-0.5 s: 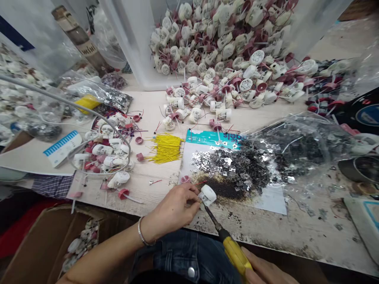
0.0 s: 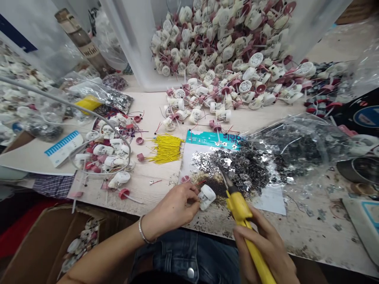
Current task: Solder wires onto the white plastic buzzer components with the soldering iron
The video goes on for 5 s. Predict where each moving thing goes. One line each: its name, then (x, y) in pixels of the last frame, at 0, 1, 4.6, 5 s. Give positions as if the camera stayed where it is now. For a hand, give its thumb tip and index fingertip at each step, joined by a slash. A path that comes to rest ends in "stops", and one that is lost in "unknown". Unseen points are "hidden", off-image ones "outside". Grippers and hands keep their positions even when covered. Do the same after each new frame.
yellow soldering iron: (242, 215) (231, 187) (264, 220) (236, 200)
right hand: (238, 233)/(234, 229) (222, 196)/(225, 205) (255, 240)/(260, 231) (225, 199)/(228, 205)

